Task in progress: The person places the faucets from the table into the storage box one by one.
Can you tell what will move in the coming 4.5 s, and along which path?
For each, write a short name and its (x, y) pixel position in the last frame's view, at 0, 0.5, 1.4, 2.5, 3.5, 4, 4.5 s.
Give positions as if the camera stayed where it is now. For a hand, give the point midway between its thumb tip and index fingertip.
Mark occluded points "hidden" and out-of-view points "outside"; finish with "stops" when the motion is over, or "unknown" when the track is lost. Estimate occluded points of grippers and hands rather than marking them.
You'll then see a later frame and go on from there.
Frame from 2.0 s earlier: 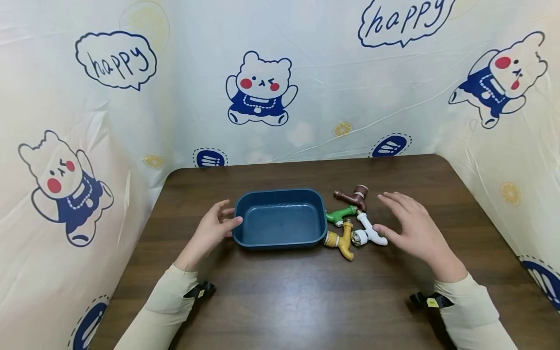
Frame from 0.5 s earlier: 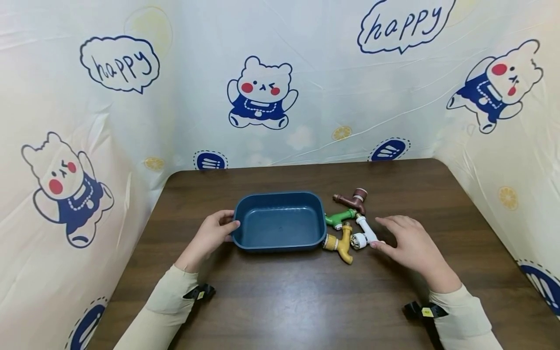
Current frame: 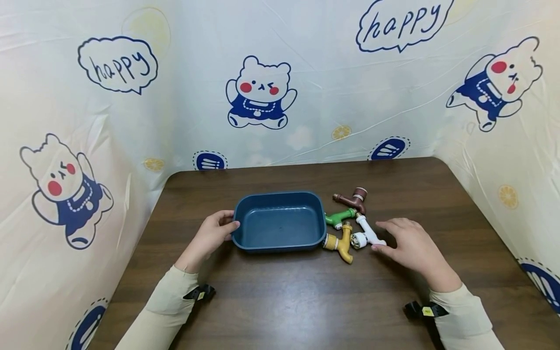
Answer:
white plastic faucet: (368, 234) (368, 234) (368, 235) (371, 226) (359, 210) (344, 202) (330, 198)
right hand: (367, 237) (368, 244) (369, 245) (372, 237) (359, 219) (346, 211) (333, 207)

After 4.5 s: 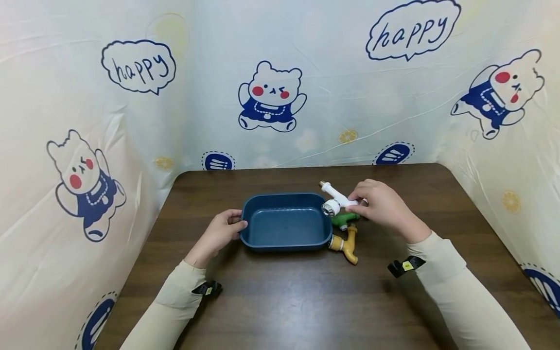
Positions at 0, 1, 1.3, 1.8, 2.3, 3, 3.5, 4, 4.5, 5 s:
white plastic faucet: (338, 199) (315, 202) (309, 203) (298, 205) (289, 207) (282, 209) (280, 211) (277, 214) (272, 217) (269, 216)
right hand: (340, 208) (317, 207) (311, 207) (299, 207) (289, 209) (281, 210) (280, 211) (277, 215) (272, 217) (269, 218)

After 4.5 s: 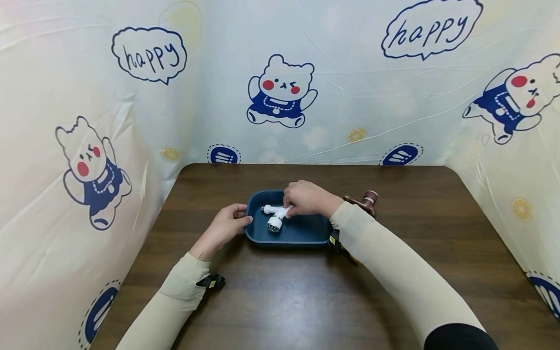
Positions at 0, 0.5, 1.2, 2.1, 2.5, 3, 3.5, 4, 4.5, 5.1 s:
white plastic faucet: (278, 214) (275, 213) (270, 216) (267, 219) (267, 220) (267, 221) stops
right hand: (278, 214) (275, 214) (271, 219) (267, 224) (267, 226) (267, 228) (266, 226) (266, 223) (270, 219) (277, 215)

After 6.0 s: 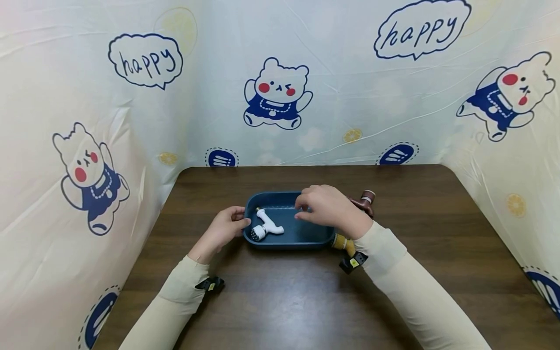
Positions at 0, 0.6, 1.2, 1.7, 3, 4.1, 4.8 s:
right hand: (288, 216) (298, 216) (308, 217) (315, 219) (328, 229) (335, 237) (341, 243)

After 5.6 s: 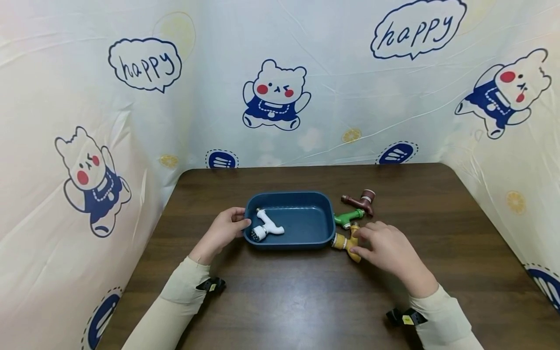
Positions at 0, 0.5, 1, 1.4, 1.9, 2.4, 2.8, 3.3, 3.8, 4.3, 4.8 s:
right hand: (346, 245) (348, 250) (349, 256) (349, 259) (349, 262) (348, 263) (348, 264) (348, 262) (350, 259) stops

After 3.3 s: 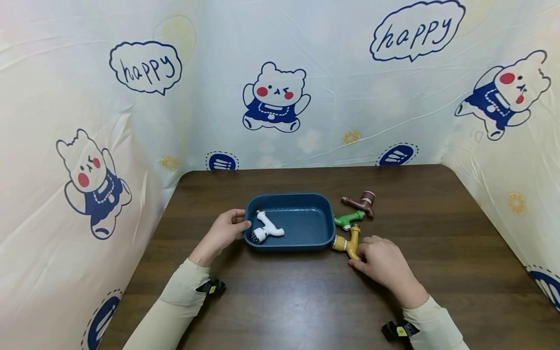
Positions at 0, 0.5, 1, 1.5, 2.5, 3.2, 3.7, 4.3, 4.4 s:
yellow plastic faucet: (352, 246) (352, 245) (353, 244) (354, 244) (356, 232) (351, 224) (346, 223) (339, 218) (338, 217)
right hand: (348, 263) (350, 260) (351, 259) (352, 259) (355, 248) (351, 240) (346, 236) (341, 230) (340, 229)

